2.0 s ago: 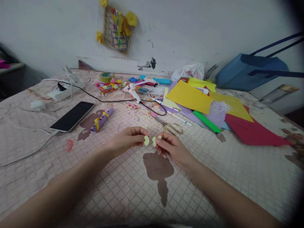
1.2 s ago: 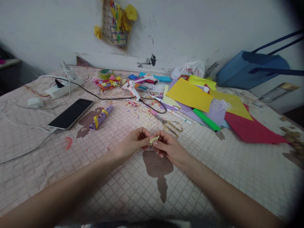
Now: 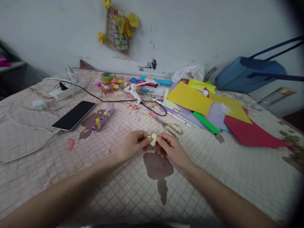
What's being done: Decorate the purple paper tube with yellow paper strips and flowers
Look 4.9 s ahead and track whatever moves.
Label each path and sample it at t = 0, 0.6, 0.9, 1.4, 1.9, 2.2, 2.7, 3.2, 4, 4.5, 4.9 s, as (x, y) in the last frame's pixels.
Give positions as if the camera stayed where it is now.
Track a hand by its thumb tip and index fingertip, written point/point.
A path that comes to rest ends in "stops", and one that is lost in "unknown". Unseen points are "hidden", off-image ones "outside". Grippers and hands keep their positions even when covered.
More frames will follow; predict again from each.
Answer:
pale yellow paper flower: (153, 139) (144, 147) (139, 139) (136, 137) (131, 132) (130, 132) stops
pale yellow paper flower: (152, 141) (145, 149) (139, 142) (138, 140) (135, 135) stops
left hand: (154, 139)/(151, 142) (143, 144)/(143, 149) (136, 138)/(136, 140) (132, 135)/(133, 138) (126, 130)/(129, 128) (128, 128)/(128, 130) (100, 117)/(99, 112) (107, 123)/(108, 118) (104, 112)/(108, 115) (102, 119)/(105, 118) (104, 113)/(105, 114)
right hand: (156, 138)/(157, 145) (156, 142)/(155, 148) (156, 142)/(155, 148) (152, 136)/(152, 143) (135, 97)/(137, 94) (134, 96)/(136, 93) (122, 106)/(122, 105) (109, 109)/(114, 112) (118, 107)/(120, 109) (127, 121)/(127, 121) (134, 130)/(131, 127)

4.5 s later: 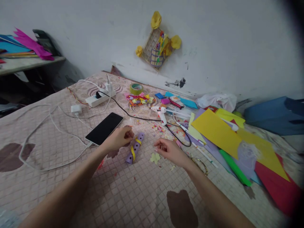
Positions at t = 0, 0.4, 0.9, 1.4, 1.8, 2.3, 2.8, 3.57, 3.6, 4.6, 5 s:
white hot glue gun: (161, 113) (161, 113) (161, 113) (161, 113) (161, 112) (167, 109) (164, 120) (166, 116) (165, 116) (165, 115) (163, 122)
pale yellow paper flower: (155, 158) (155, 157) (153, 149) (149, 141) (133, 125) (138, 131) (137, 129) hidden hidden (139, 129) (137, 131)
left hand: (131, 140)/(133, 139) (136, 136)/(136, 137) (154, 152)/(152, 150) (146, 141)/(145, 143) (131, 126)/(129, 128) (137, 130)/(134, 132) (136, 130)/(137, 131) (136, 130)/(138, 132) (136, 130)/(138, 132) (135, 128)/(135, 130) (134, 130)/(134, 131)
right hand: (156, 150)/(155, 148) (159, 159)/(157, 155) (156, 151)/(154, 148) (155, 138)/(153, 132) (159, 118)/(162, 115) (164, 117)/(167, 120) (164, 128)/(168, 135) (163, 122)/(167, 128) (163, 122)/(167, 128) (164, 121)/(165, 125) (161, 128)/(165, 133)

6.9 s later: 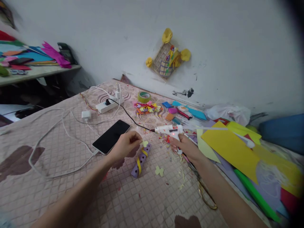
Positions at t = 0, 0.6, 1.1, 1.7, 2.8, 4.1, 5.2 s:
white hot glue gun: (171, 130) (167, 134) (167, 135) (177, 132) (176, 137) (173, 141) (173, 142)
pale yellow paper flower: (145, 144) (142, 136) (142, 137) (137, 141) (138, 141) (145, 142) (145, 142)
left hand: (140, 141)/(141, 143) (142, 136)/(144, 133) (144, 136)/(144, 136) (137, 131)/(138, 133) (137, 139)/(135, 141) (139, 142)/(143, 144) (140, 143)/(144, 144)
right hand: (170, 138)/(172, 144) (166, 143)/(165, 146) (166, 143)/(166, 147) (175, 140)/(178, 145) (173, 143)/(173, 149) (172, 148)/(171, 160) (171, 149)/(175, 163)

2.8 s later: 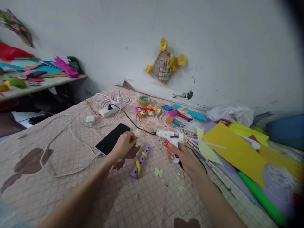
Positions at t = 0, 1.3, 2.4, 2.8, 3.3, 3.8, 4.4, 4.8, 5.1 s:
white hot glue gun: (172, 137) (169, 142) (169, 142) (170, 142) (175, 134) (165, 128) stops
pale yellow paper flower: (138, 143) (143, 143) (143, 143) (143, 143) (140, 140) (140, 140) (142, 150) stops
left hand: (137, 141)/(135, 143) (138, 143)/(141, 144) (138, 144)/(141, 144) (138, 145)/(141, 145) (136, 139)/(138, 140) (139, 141)/(136, 142) (141, 151)/(136, 155) stops
right hand: (170, 144)/(171, 150) (169, 149)/(169, 161) (168, 149)/(172, 164) (169, 149)/(173, 163) (172, 141)/(175, 151) (163, 134)/(164, 129) (167, 141)/(169, 131) (169, 144)/(170, 133) (169, 145)/(171, 135)

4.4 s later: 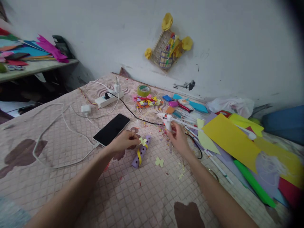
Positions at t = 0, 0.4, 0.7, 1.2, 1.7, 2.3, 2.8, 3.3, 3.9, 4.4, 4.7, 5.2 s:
pale yellow paper flower: (159, 162) (159, 162) (159, 162) (159, 162) (159, 162) (159, 162) (159, 162) (153, 149) (152, 143) (150, 142) (149, 138) (136, 124)
left hand: (142, 142)/(136, 146) (142, 144)/(137, 147) (141, 143)/(137, 147) (141, 143)/(138, 148) (142, 143)/(139, 145) (141, 137)/(139, 136) (139, 136)/(137, 135) (153, 151)/(152, 149) (150, 143)/(149, 145) (151, 143)/(149, 144) (149, 139)/(146, 140) (137, 126)/(133, 129)
right hand: (168, 132)/(171, 122) (170, 135)/(172, 124) (170, 136)/(172, 126) (159, 150)/(150, 144) (153, 149)/(143, 146) (161, 145)/(153, 139) (164, 165)/(163, 161) (155, 153)/(157, 153) (161, 141)/(158, 141) (155, 142)/(156, 141) (156, 140)/(157, 135) (165, 128)/(171, 122)

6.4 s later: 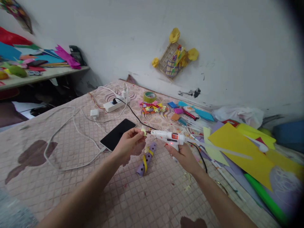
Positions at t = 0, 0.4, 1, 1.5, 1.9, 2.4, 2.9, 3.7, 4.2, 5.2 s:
white hot glue gun: (170, 138) (171, 138) (171, 139) (174, 124) (173, 122) (171, 124) (168, 125) stops
pale yellow paper flower: (144, 132) (144, 132) (144, 132) (143, 132) (144, 144) (147, 147) (146, 148) (147, 148) (148, 149) (148, 150)
left hand: (144, 133)/(142, 134) (145, 133)/(142, 134) (145, 134)/(142, 134) (144, 134)/(141, 135) (145, 146)/(142, 148) (145, 149)/(144, 151) (145, 149)/(144, 151) (145, 149)/(145, 151) stops
right hand: (167, 146)/(170, 153) (169, 147)/(172, 155) (169, 147)/(171, 154) (170, 128)/(170, 129) (170, 130)/(172, 124) (173, 134)/(174, 125) (175, 138)/(176, 130) (155, 156)/(152, 150) (155, 158)/(151, 151) (154, 158)/(150, 151)

